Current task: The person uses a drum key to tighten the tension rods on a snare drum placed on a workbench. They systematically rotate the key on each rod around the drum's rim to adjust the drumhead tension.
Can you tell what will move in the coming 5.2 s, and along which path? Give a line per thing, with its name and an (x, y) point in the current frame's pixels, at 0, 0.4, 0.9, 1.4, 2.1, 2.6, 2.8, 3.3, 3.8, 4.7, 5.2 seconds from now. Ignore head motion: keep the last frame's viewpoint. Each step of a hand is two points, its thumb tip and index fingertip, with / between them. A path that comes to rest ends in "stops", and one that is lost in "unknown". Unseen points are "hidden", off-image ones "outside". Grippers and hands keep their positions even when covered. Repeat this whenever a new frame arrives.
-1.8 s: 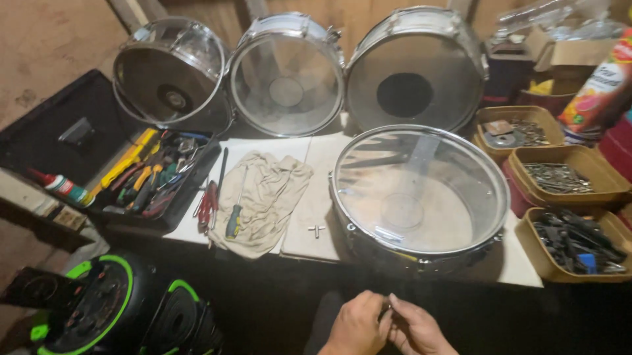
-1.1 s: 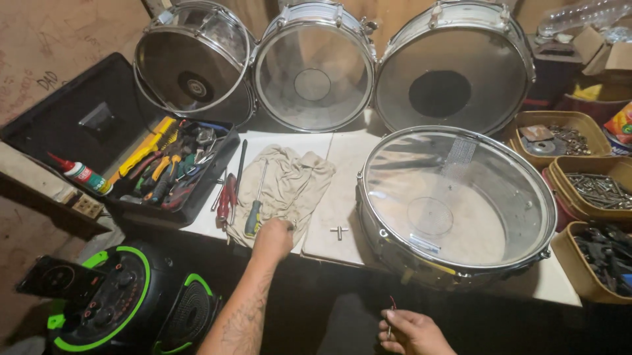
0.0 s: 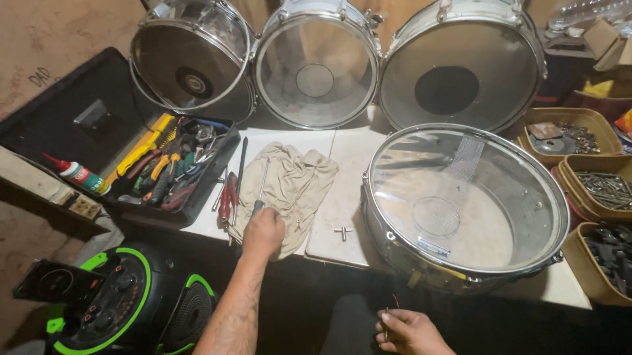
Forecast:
small metal tension rod: (385, 328) (391, 326) (369, 293) (347, 261) (357, 282) (359, 278) (360, 278) (362, 281) (366, 293) stops
left hand: (278, 217)/(277, 214) (292, 220)/(286, 219) (278, 203)/(278, 199) (346, 254)/(351, 248) (353, 283)/(357, 279) (355, 279)/(362, 273) (355, 279)/(363, 272) (359, 285)/(364, 275) (315, 242)/(310, 250) (293, 219)/(292, 220) (293, 232)/(295, 232)
right hand: (384, 315)/(378, 316) (390, 315)/(384, 314) (373, 288)/(364, 285) (349, 264)/(343, 258) (359, 289)/(352, 284) (362, 284)/(357, 271) (363, 284)/(356, 271) (363, 285)/(358, 275) (368, 296)/(361, 286) (366, 297)/(360, 291) (369, 297)/(363, 291)

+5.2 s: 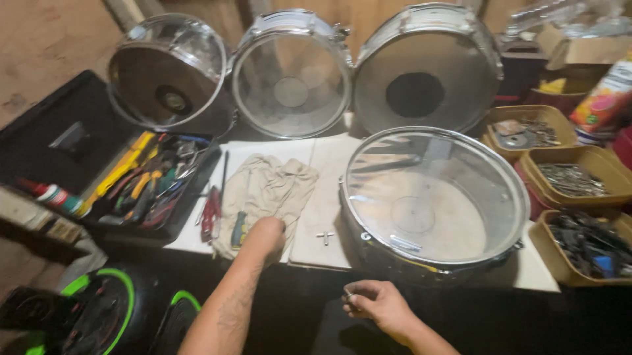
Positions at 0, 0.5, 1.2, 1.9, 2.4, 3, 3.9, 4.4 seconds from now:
small metal tension rod: (349, 294) (362, 301) (385, 310) (401, 316) (403, 312) (407, 308) hidden hidden
left hand: (275, 238)/(278, 239) (291, 233)/(285, 230) (296, 235)/(303, 235) (401, 179)/(395, 167) outside (426, 335)/(426, 326) (447, 278)/(439, 277) (441, 281)/(435, 272)
right hand: (350, 296)/(345, 291) (364, 303)/(358, 300) (389, 312)/(383, 307) (403, 318)/(398, 313) (442, 335)/(443, 332) (403, 308)/(398, 307) (446, 296)/(443, 296) (443, 292)/(445, 287)

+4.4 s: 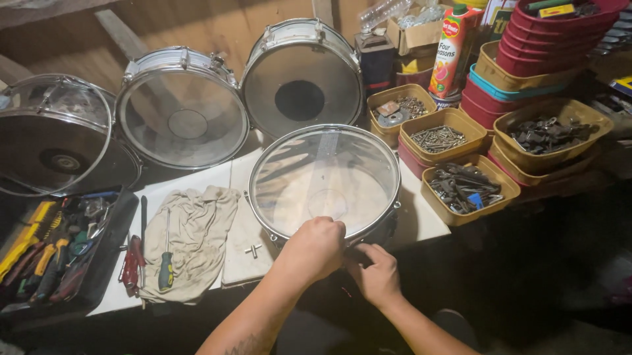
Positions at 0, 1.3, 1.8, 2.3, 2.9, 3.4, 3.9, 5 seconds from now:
left hand: (337, 251)/(331, 245) (339, 251)/(333, 252) (332, 246)/(345, 239) (345, 242)/(326, 247) (346, 246)/(325, 250) (344, 249)/(332, 244) (337, 247)/(340, 250) (347, 247)/(330, 243)

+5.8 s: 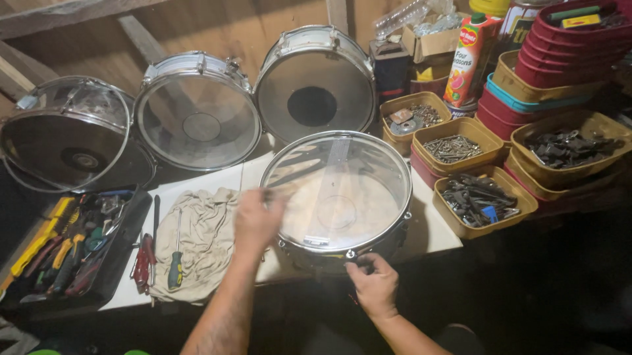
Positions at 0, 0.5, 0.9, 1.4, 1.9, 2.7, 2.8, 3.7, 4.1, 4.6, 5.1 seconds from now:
snare drum with clear head and label: (336, 199) (336, 198) (328, 201) (324, 201) (323, 201) (322, 201) (322, 202) (321, 202) (321, 202) (322, 201) (315, 210)
T-shaped metal drum key: (263, 255) (263, 255) (263, 255) (263, 255) (263, 255) hidden hidden hidden hidden (430, 234) (426, 187)
left hand: (283, 195)/(272, 194) (264, 205)/(264, 218) (286, 237)/(289, 253) (268, 271)/(266, 255) (275, 283)/(270, 261) (260, 255)/(256, 253) (259, 253)/(254, 253) unknown
right hand: (350, 263)/(356, 263) (355, 259)/(361, 260) (398, 236)/(403, 229) (407, 223)/(405, 221) (405, 222)/(408, 214) (403, 222)/(402, 217) (403, 222)/(402, 216) (354, 319)/(350, 310) (361, 292)/(360, 287) (431, 232)/(426, 222) (422, 186)/(417, 178)

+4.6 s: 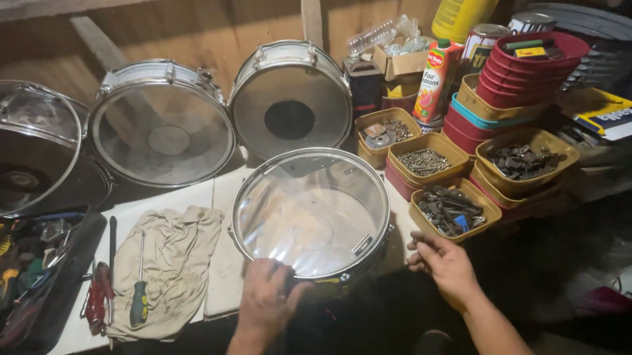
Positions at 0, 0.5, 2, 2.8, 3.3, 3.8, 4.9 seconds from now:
T-shaped metal drum key: (413, 248) (406, 201) (388, 194) (391, 193) (390, 191) (384, 187) (390, 193)
small metal tension rod: (390, 228) (390, 228) (373, 183) (376, 184) (374, 187) (370, 187) (374, 199)
left hand: (314, 287)/(289, 281) (350, 282)/(337, 275) (295, 242)/(285, 236) stops
right hand: (419, 247)/(413, 237) (409, 203)/(402, 194) (383, 178)/(384, 185) (401, 199)/(384, 187) (382, 199)/(386, 182) (375, 186)/(395, 191) (392, 206)/(388, 189)

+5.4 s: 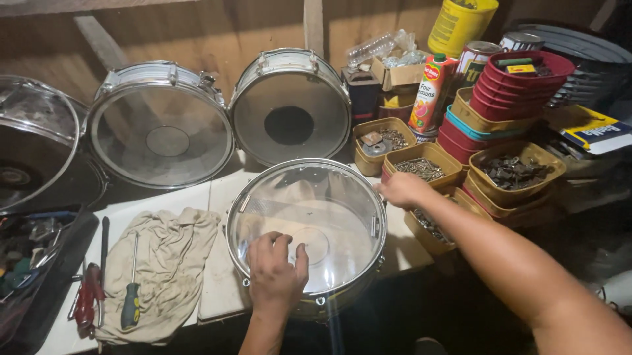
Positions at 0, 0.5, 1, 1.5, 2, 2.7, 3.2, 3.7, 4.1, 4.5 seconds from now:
T-shaped metal drum key: (379, 190) (386, 196) (386, 195) (386, 194) (385, 197) (384, 193) (385, 196) (382, 225) (379, 253) (378, 243)
right hand: (374, 184)/(395, 203) (398, 199)/(377, 185) (380, 187)/(397, 200) (385, 210)/(397, 197) (396, 198)/(375, 188) (382, 189)/(383, 189) (385, 203)/(397, 198) (424, 224)/(386, 216) (401, 255)/(380, 259) (374, 253)/(379, 247)

